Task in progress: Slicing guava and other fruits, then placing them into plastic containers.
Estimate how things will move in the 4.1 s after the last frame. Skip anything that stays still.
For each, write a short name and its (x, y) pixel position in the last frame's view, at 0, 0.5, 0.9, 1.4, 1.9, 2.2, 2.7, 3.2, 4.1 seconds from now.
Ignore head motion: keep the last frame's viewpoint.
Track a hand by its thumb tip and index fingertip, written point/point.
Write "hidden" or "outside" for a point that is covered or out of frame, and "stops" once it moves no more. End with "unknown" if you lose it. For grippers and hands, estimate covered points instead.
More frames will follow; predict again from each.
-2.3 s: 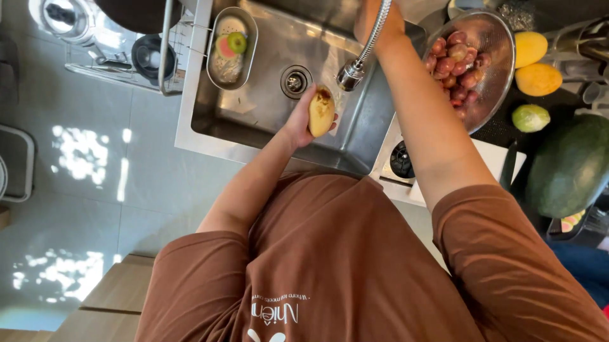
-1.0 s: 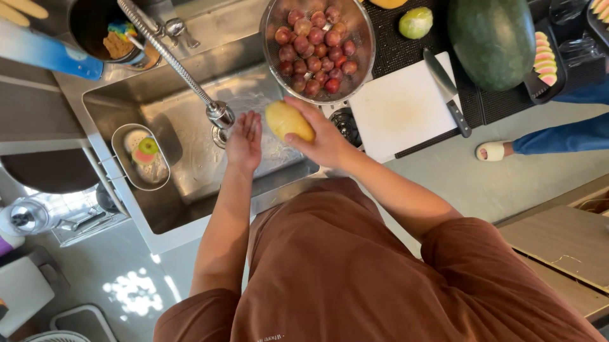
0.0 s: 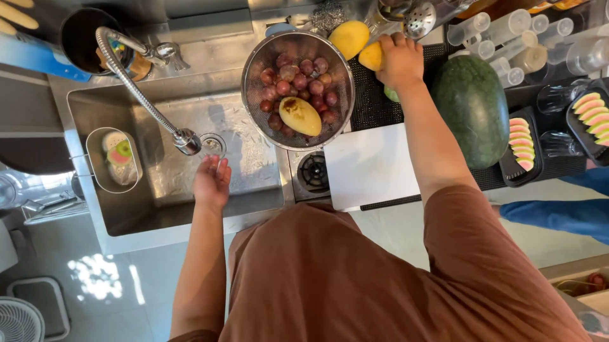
orange-yellow mango: (373, 56) (248, 175) (203, 161) (238, 158) (265, 90) stops
yellow mango: (348, 39) (348, 39) (348, 39) (348, 39) (348, 39) (351, 33) (374, 66) (208, 176) (284, 140)
left hand: (207, 161)/(210, 158) (216, 162)/(228, 155) (185, 154)/(203, 145) (210, 145)/(220, 141) (201, 156)/(208, 153) (198, 160)/(204, 156) (216, 154)/(223, 152) (191, 158)/(213, 155) (178, 135)/(181, 135)
right hand: (380, 76)/(383, 37) (244, 189)/(252, 153) (203, 175)/(200, 150) (229, 174)/(240, 137) (270, 68)/(297, 58) (338, 23)/(360, 40) (353, 61)/(385, 59) (208, 202)/(198, 181) (266, 158)/(282, 126)

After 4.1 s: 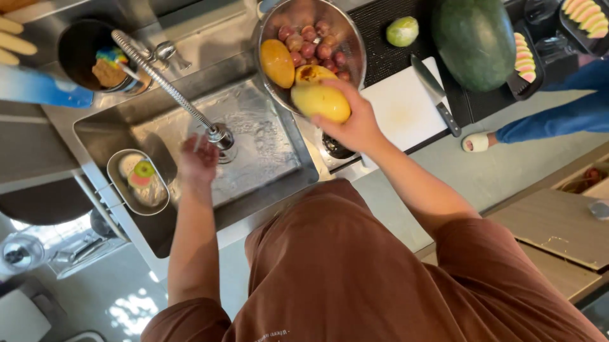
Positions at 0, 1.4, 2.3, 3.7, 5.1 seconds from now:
yellow mango: (321, 102) (352, 50) stops
green guava: (402, 31) (416, 49) (263, 171) (228, 222) (242, 153)
clear plastic wrap: (402, 30) (423, 48) (295, 158) (238, 162) (153, 193)
left hand: (195, 138)/(199, 137) (180, 103)/(187, 102) (292, 191)/(262, 158) (200, 227)/(216, 201) (222, 147)/(231, 144)
right hand: (313, 121)/(323, 84) (442, 40)/(444, 37) (351, 133)/(338, 127) (246, 173)/(251, 169) (189, 76)/(192, 76)

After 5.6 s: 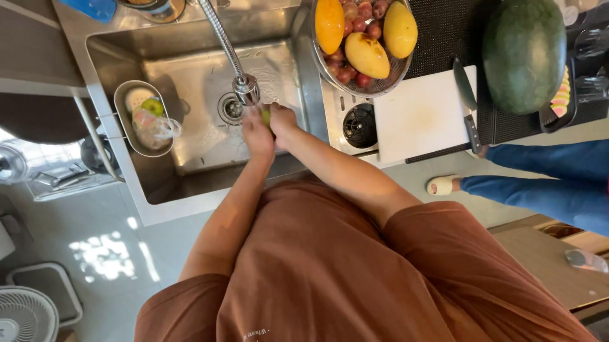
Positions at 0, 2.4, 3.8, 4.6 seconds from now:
green guava: (265, 115) (381, 136) (449, 118) (452, 108)
black-handled kitchen knife: (466, 103) (466, 103) (470, 88) (463, 120)
left hand: (256, 109)/(262, 106) (383, 116)/(383, 121) (452, 116)/(439, 104) (455, 111)/(459, 103)

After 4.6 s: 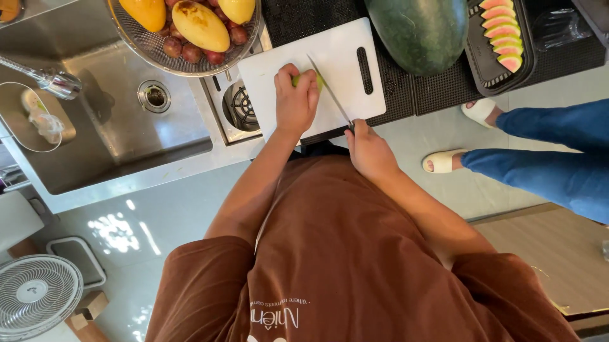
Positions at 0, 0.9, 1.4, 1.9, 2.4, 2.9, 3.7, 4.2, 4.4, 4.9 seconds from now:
green guava: (307, 83) (308, 90) (285, 119) (306, 93) (308, 91) (308, 86) (301, 90) stops
black-handled kitchen knife: (333, 95) (315, 79) (327, 75) (316, 92) (315, 89) (321, 90) (358, 93) (379, 108) (368, 104) (402, 131)
thin guava end slice: hidden (320, 82) (331, 76) (342, 68) (342, 68) (342, 68) (342, 68) (348, 69) hidden hidden
green guava end cap: hidden hidden hidden hidden hidden hidden (343, 77) (363, 80) (335, 58) (261, 90)
left hand: (314, 85)/(314, 75) (311, 98)/(309, 82) (297, 128)/(277, 116) (313, 103)/(303, 88) (311, 96)/(303, 80) (312, 93)/(304, 76) (347, 95)/(326, 64) (362, 82)/(348, 56) (340, 64)/(328, 38) (337, 71)/(341, 58)
right hand: (348, 132)/(356, 125) (325, 110)/(333, 105) (335, 101)/(336, 72) (336, 124)/(340, 111) (331, 123)/(338, 115) (337, 124)/(346, 122) (365, 121)/(379, 115) (386, 136)/(401, 128) (381, 134)/(394, 126) (408, 159)/(422, 156)

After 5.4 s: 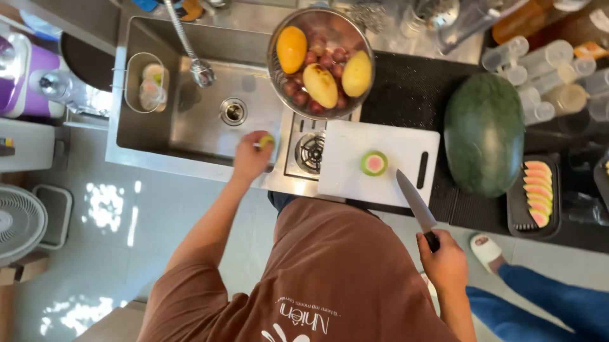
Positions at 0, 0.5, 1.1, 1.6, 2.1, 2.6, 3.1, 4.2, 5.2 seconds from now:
green guava: (374, 163) (374, 163) (384, 161) (387, 165) (389, 167) (391, 167) (392, 166) (390, 167) (366, 165)
black-handled kitchen knife: (418, 206) (420, 188) (413, 174) (416, 170) (399, 166) (396, 166) (395, 164) (408, 159) (415, 182)
green guava end cap: (265, 142) (151, 80) stops
left hand: (270, 141)/(269, 133) (253, 130)/(251, 127) (386, 179)/(387, 148) (380, 181)/(392, 154) (379, 174)/(378, 157) (388, 172)/(382, 161) (389, 172)/(383, 161) (392, 182)/(390, 154) (366, 167)/(372, 149)
right hand: (420, 235)/(433, 232) (410, 214)/(425, 215) (405, 202)/(411, 203) (406, 200)/(413, 201) (396, 199)/(401, 200) (393, 200)/(400, 203) (390, 195)/(398, 202) (403, 186)/(414, 182) (422, 195)/(413, 187)

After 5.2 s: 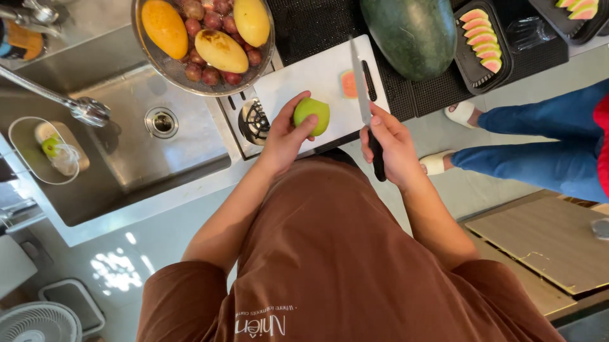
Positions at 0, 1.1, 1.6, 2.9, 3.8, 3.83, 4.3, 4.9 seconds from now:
green guava: (311, 116) (291, 114) (292, 127) (285, 132) (285, 133) (285, 133) (290, 125) (156, 144)
black-handled kitchen knife: (365, 106) (310, 123) (312, 131) (318, 122) (322, 116) (322, 117) (320, 110) (183, 100)
left hand: (312, 119)/(309, 96) (297, 128)/(295, 90) (300, 145)/(296, 101) (281, 129)/(294, 104) (285, 132)/(294, 103) (285, 132)/(294, 102) (289, 124)/(296, 96) (158, 148)/(136, 115)
right hand: (377, 116)/(366, 112) (319, 143)/(311, 116) (322, 156)/(316, 129) (314, 152)/(312, 157) (318, 143)/(315, 152) (318, 144)/(315, 153) (318, 139)/(316, 145) (186, 143)/(193, 140)

